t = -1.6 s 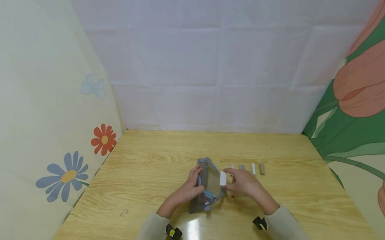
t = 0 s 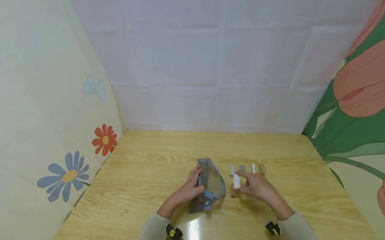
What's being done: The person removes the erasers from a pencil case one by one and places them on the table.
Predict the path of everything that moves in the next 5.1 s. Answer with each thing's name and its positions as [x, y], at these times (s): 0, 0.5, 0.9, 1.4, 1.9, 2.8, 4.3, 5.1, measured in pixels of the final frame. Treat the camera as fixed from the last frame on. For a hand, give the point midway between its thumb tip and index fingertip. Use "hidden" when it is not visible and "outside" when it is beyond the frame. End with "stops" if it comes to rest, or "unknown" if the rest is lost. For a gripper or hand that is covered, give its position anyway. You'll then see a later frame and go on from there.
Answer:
wide white eraser: [236, 181] [240, 182] [240, 183] [242, 185] [244, 187] stops
right hand: [231, 183] [234, 183] [235, 184] [236, 186] [239, 187] [239, 188] [224, 180] [215, 179]

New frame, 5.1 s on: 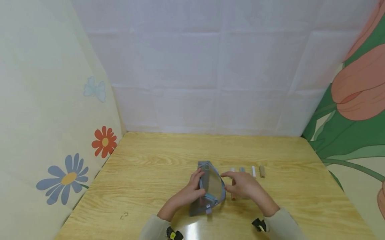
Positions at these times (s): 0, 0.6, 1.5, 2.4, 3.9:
right hand: [216, 182] [209, 185] [205, 190] [202, 195] [200, 196]

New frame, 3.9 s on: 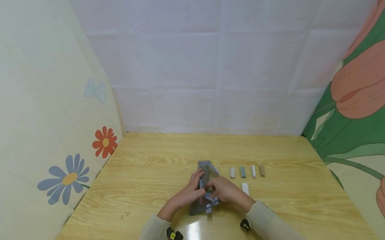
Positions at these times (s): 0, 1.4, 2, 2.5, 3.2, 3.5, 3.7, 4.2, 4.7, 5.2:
wide teal eraser: [208, 195] [214, 190] [219, 186] [225, 185] [232, 183] [236, 183] [239, 183] [245, 184] [251, 185] [254, 186]
right hand: [200, 195] [206, 192] [211, 188] [216, 186] [225, 184] [229, 185] [232, 186] [237, 186] [243, 187] [247, 188]

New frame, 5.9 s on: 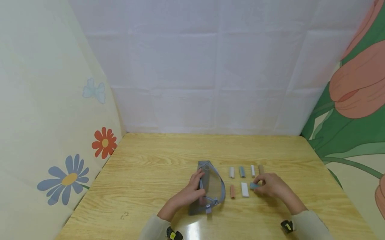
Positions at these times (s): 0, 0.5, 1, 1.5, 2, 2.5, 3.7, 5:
gray mesh pencil case: [206, 188] [206, 188] [206, 187] [206, 187] [205, 187] [204, 186] [196, 182] [195, 182]
pink eraser: [202, 201] [202, 201] [202, 201] [202, 201] [202, 201] [202, 201] [202, 201] [191, 192]
left hand: [198, 182] [198, 182] [197, 181] [196, 180] [196, 180] [196, 180] [187, 178] [184, 179]
right hand: [248, 188] [248, 188] [237, 184] [219, 185] [207, 188] [202, 192] [194, 190] [190, 195]

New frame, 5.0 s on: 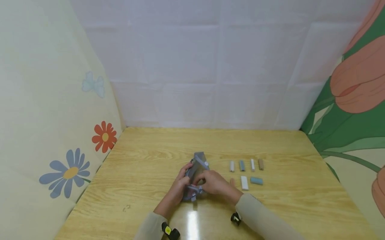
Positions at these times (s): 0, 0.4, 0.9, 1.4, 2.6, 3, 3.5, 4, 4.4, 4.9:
pink eraser: [193, 187] [196, 185] [203, 183] [218, 179] [240, 174] [247, 173] [254, 173] [261, 176] [263, 178] [267, 183]
left hand: [185, 174] [185, 173] [187, 173] [195, 173] [199, 171] [201, 172] [202, 173] [205, 174] stops
right hand: [191, 189] [190, 185] [197, 179] [211, 173] [234, 168] [241, 169] [249, 170] [256, 172] [260, 176] [264, 179]

